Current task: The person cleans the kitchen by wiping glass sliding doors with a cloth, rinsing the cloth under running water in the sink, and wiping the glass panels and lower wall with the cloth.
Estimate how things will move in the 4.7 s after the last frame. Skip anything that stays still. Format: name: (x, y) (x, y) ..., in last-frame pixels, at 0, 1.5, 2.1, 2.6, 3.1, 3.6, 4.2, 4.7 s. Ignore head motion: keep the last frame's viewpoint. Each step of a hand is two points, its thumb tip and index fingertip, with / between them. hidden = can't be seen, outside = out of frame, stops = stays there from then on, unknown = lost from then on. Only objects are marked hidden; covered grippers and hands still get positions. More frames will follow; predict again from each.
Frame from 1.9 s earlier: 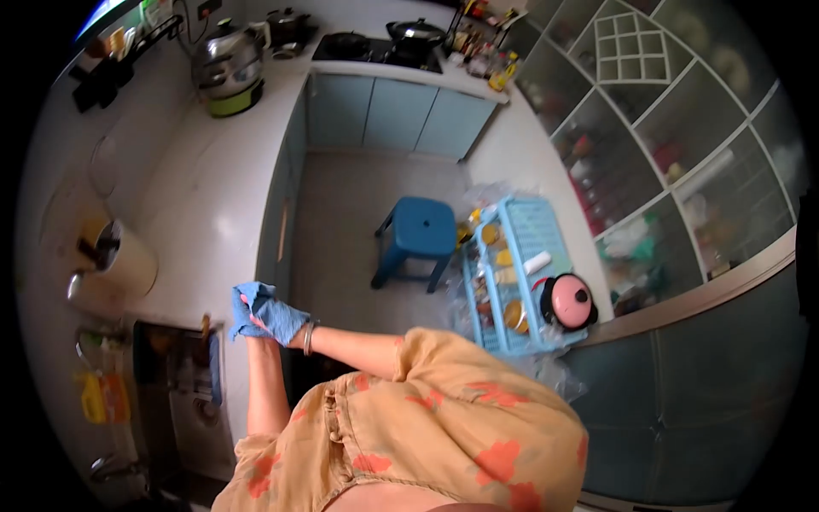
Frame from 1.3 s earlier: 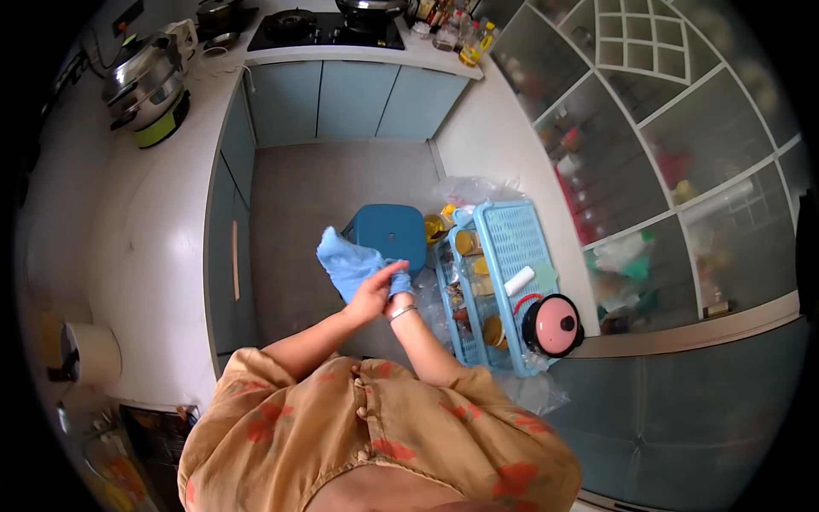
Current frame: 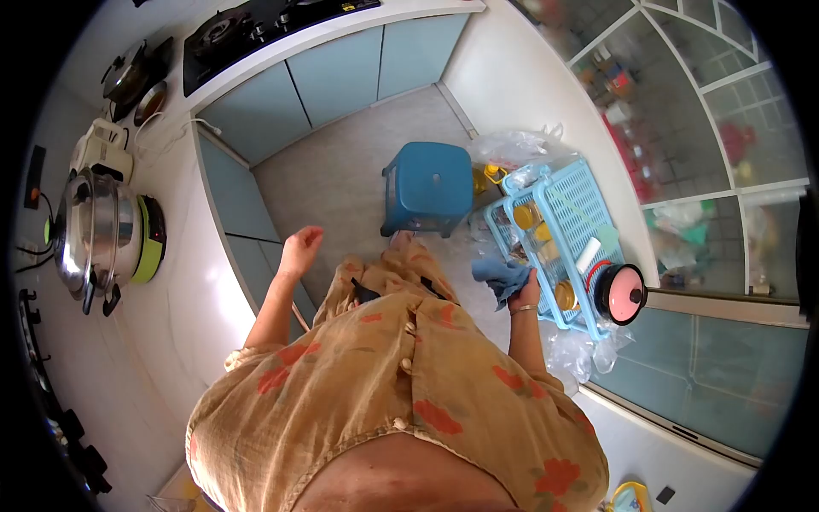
blue cleaning cloth: (502, 278) (373, 137) (411, 184) (509, 202) (592, 207) (605, 201) (571, 155) hidden
blue plastic stool: (430, 184) (410, 196) (444, 243) (456, 229) stops
left hand: (319, 233)/(319, 227) (379, 128)/(380, 134) (417, 172)/(415, 176) (517, 186)/(519, 189) (599, 191)/(603, 194) (598, 201)/(598, 198) (570, 155)/(570, 151) unknown
right hand: (535, 264)/(521, 257) (451, 216)/(437, 218) (486, 268)/(477, 275) (470, 326)/(468, 325) (567, 272)/(567, 269) (667, 129)/(668, 123) (672, 123)/(672, 116) unknown

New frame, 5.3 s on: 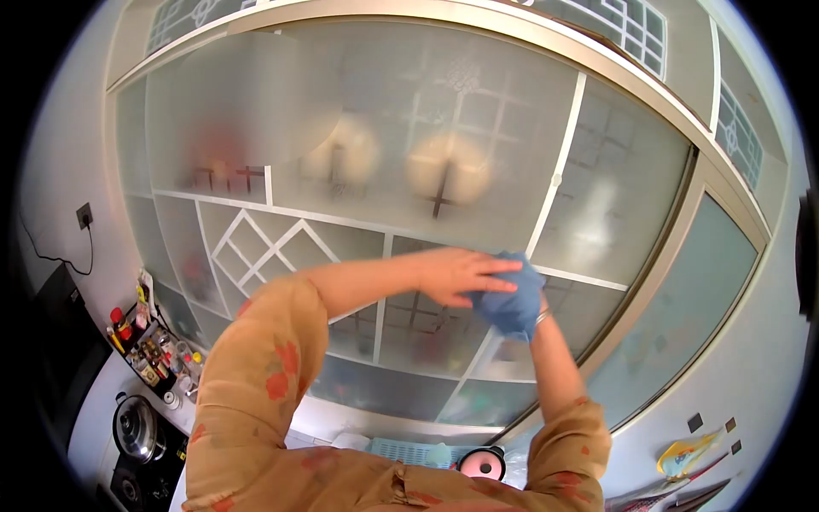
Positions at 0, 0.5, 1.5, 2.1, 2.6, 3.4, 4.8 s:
blue cleaning cloth: (511, 294) (581, 131) (568, 107) (361, 41) (564, 75) (653, 137) (632, 266)
right hand: (487, 282)/(490, 276) (548, 107)/(554, 90) (559, 101)/(563, 77) (373, 42)/(361, 15) (559, 76)/(557, 48) (646, 119)/(663, 113) (617, 251)/(633, 249)

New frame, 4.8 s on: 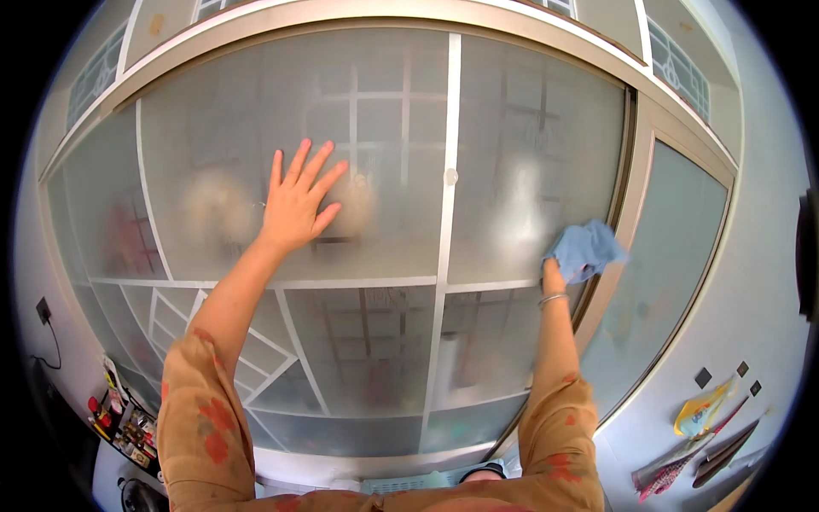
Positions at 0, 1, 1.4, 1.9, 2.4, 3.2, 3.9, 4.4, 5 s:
blue cleaning cloth: (585, 251) (469, 157) (339, 103) (178, 137) (159, 247) (438, 306) (526, 288) (593, 236) (435, 282)
left hand: (333, 201)/(344, 160) (330, 200)/(334, 156) (228, 238)/(205, 204) (211, 250)/(185, 223) (202, 292)/(195, 278) (345, 279)/(357, 250) unknown
right hand: (562, 238)/(582, 230) (460, 155)/(444, 142) (330, 111)/(341, 75) (177, 142)/(169, 118) (166, 250)/(149, 230) (447, 304)/(426, 285) (494, 283)/(517, 271) (576, 225)/(588, 221) (412, 309)/(417, 295)

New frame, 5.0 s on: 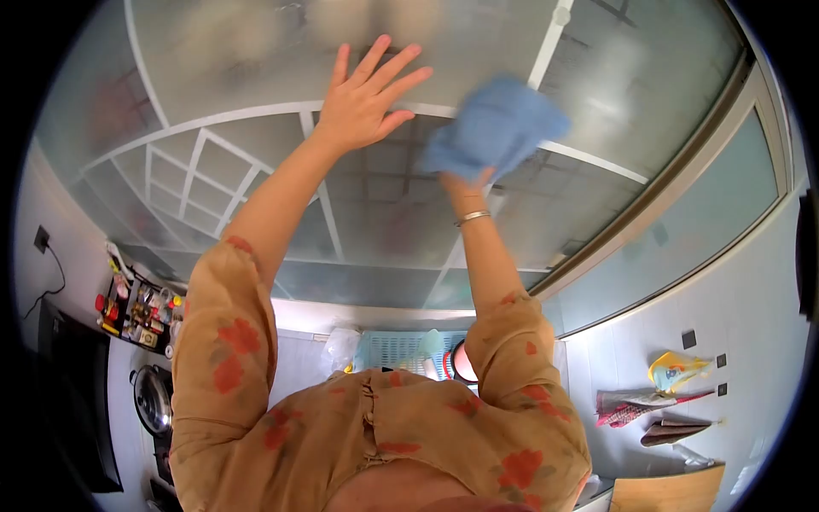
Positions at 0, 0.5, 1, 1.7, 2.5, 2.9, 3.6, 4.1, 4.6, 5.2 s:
blue cleaning cloth: (495, 128) (486, 90) (475, 127) (275, 134) (223, 181) (297, 189) (474, 181) (545, 145) (516, 224) (482, 262)
left hand: (405, 105)/(427, 69) (332, 144)/(342, 108) (285, 117)/(267, 81) (237, 205)/(219, 177) (224, 184)/(206, 178) (330, 186)/(319, 177) (472, 208)/(489, 192) (554, 178)/(588, 165) (508, 241)/(535, 231) (500, 271)/(513, 265)
right hand: (462, 152)/(471, 137) (448, 90)/(464, 61) (452, 132)/(460, 105) (269, 151)/(255, 127) (230, 193)/(216, 183) (338, 265)/(330, 261) (434, 286)/(425, 282) (473, 321)/(465, 317) (500, 351)/(493, 348) (485, 359)/(478, 357)

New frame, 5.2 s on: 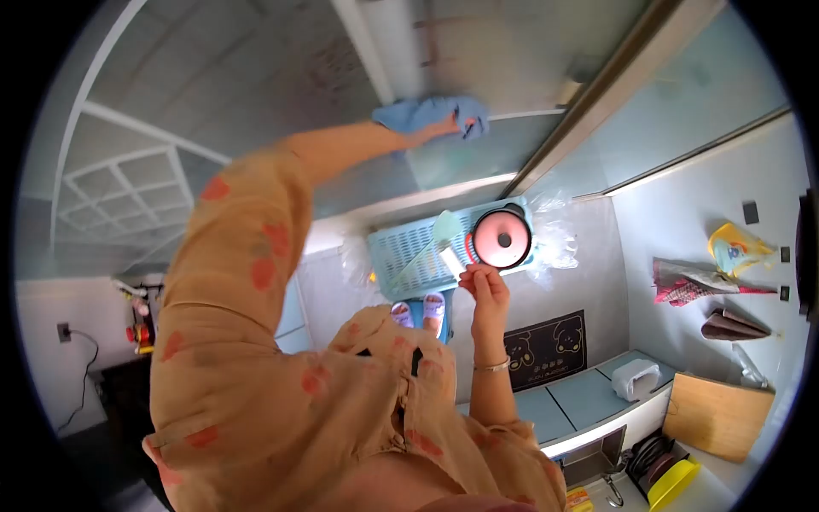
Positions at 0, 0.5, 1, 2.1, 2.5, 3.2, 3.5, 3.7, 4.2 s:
blue cleaning cloth: (433, 118) (135, 136) (337, 116) (87, 175) (213, 166) (147, 227) (217, 200) (232, 197) (230, 272)
left hand: (465, 123)/(488, 108) (168, 100)/(139, 86) (341, 143)/(362, 130) (86, 159)/(83, 164) (223, 151)/(202, 148) (132, 219)/(133, 227) (202, 191)/(197, 197) (222, 179)/(219, 176) (251, 267)/(249, 259)
right hand: (477, 268)/(468, 266) (395, 255)/(385, 257) (340, 255)/(334, 257) (261, 269)/(259, 271) (257, 256)/(257, 259) (299, 265)/(300, 266) (291, 274)/(292, 273) (306, 287)/(306, 285) (456, 335)/(456, 331)

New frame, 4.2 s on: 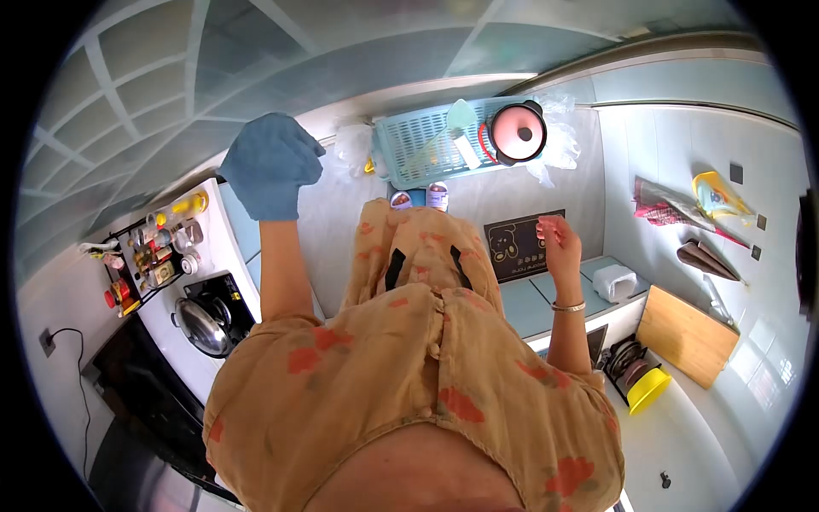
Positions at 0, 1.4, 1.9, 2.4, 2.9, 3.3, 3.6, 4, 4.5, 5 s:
blue cleaning cloth: (271, 164) (486, 259) (580, 284) (588, 279) (629, 250) (586, 140) (592, 69) (562, 16) (522, 7) (358, 70)
left hand: (305, 152)/(300, 142) (515, 263)/(518, 250) (538, 302)/(547, 294) (514, 287)/(516, 277) (500, 263)/(502, 251) (469, 225)/(467, 213) (468, 206)/(464, 195) (471, 182)/(467, 171) (453, 178)/(449, 166) (401, 176)/(398, 164)
right hand: (542, 221)/(538, 217) (562, 258)/(550, 244) (601, 292)/(596, 280) (612, 283)/(606, 270) (630, 248)/(647, 240) (566, 134)/(595, 132) (584, 66)/(601, 57) (537, 11)/outside (511, 16)/(510, 5) (359, 74)/(341, 74)

